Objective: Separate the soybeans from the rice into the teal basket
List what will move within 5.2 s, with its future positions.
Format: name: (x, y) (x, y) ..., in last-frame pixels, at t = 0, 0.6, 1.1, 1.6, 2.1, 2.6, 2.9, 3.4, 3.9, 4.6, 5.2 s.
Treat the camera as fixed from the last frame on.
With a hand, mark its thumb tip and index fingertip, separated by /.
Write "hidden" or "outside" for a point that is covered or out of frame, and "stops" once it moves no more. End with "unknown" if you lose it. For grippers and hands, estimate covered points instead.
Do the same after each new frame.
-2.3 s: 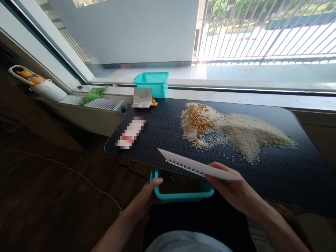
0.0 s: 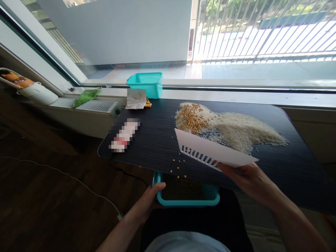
white slotted plastic scraper: (211, 151) (172, 161) (225, 160) (236, 149) (233, 151) (223, 158) (204, 174) (199, 157) (243, 137) (216, 140) (218, 144)
teal basket with soybeans: (186, 191) (174, 189) (186, 193) (195, 199) (194, 198) (193, 196) (188, 195) (185, 192) (191, 193) stops
left hand: (164, 182)/(168, 182) (154, 182)/(157, 181) (163, 183)/(167, 182) (171, 186)/(172, 182) (171, 185)/(173, 181) (171, 185)/(173, 184) (166, 184)/(169, 184) (167, 181)/(168, 180) (170, 180)/(173, 180) (169, 181)/(173, 178) (169, 182)/(171, 181)
right hand: (217, 164)/(212, 163) (185, 169)/(184, 173) (227, 176)/(224, 173) (235, 166)/(233, 169) (235, 167)/(233, 171) (229, 172)/(222, 170) (216, 184)/(213, 187) (203, 171)/(197, 169) (240, 153)/(237, 161) (222, 152)/(218, 151) (226, 155)/(222, 155)

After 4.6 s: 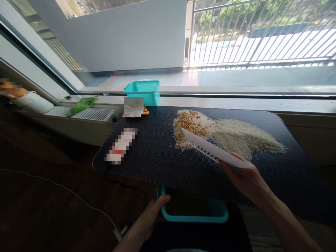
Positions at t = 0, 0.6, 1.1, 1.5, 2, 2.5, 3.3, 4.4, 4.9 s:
white slotted plastic scraper: (214, 149) (217, 153) (210, 152) (209, 158) (181, 179) (199, 141) (190, 146) (166, 174) (207, 126)
teal basket with soybeans: (192, 206) (190, 204) (189, 205) (184, 202) (175, 199) (175, 198) (175, 197) (171, 198) (183, 203)
left hand: (168, 193)/(172, 189) (168, 194)/(170, 192) (165, 193)/(167, 190) (161, 193)/(165, 193) (153, 194)/(158, 192) (153, 192)/(157, 190) (153, 191)/(158, 192) (148, 195)/(156, 191) (157, 193)/(164, 191)
right hand: (221, 162)/(217, 160) (226, 164)/(221, 164) (219, 165)/(215, 164) (217, 170)/(213, 170) (195, 185)/(192, 187) (206, 154)/(207, 161) (201, 157)/(199, 157) (179, 184)/(179, 191) (214, 135)/(212, 134)

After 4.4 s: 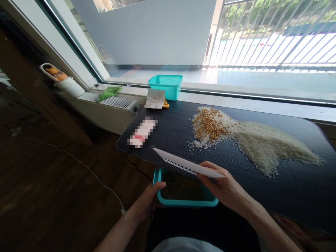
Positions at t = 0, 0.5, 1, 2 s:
white slotted plastic scraper: (186, 165) (232, 126) (217, 125) (216, 136)
teal basket with soybeans: (185, 190) (196, 197) (198, 197) (202, 199)
left hand: (164, 182)/(169, 181) (173, 182)/(177, 183) (175, 181)/(177, 181) (178, 183)/(181, 184)
right hand: (200, 175)/(198, 183) (239, 136)/(235, 135) (226, 131)/(223, 133) (225, 140)/(220, 143)

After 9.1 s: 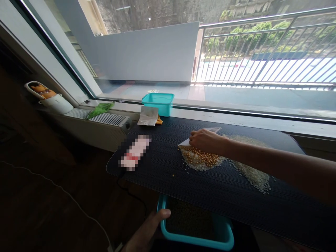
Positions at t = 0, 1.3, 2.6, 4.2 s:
white slotted plastic scraper: (200, 137) (191, 142) (201, 138) (271, 188)
teal basket with soybeans: (194, 223) (174, 213) (204, 228) hidden
left hand: outside/(166, 211) (150, 201)/(156, 204) (175, 205)/(179, 213) unknown
right hand: (195, 142)/(196, 146) (188, 147)/(189, 152) (206, 137)/(208, 142) (292, 221)/(282, 210)

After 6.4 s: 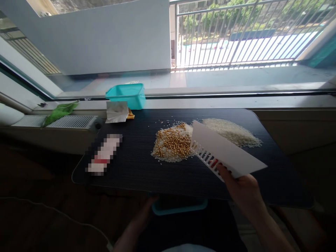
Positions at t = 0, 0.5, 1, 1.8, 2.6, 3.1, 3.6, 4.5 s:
white slotted plastic scraper: (223, 150) (218, 151) (146, 116) (107, 125) (123, 126) (141, 136) (138, 154) hidden
teal basket with soybeans: (180, 204) (179, 204) (151, 200) (142, 200) (139, 200) (148, 208) (150, 207) (160, 210)
left hand: (160, 194)/(163, 191) (158, 193)/(163, 193) (128, 202)/(136, 205) (116, 200)/(127, 202) (113, 203)/(124, 202) (120, 208)/(134, 203) (123, 207)/(136, 202) (132, 209)/(143, 201)
right hand: (219, 164)/(213, 165) (215, 164)/(211, 163) (150, 113)/(148, 116) (118, 119)/(118, 124) (129, 120)/(134, 125) (153, 137)/(160, 144) (154, 155)/(158, 164) unknown

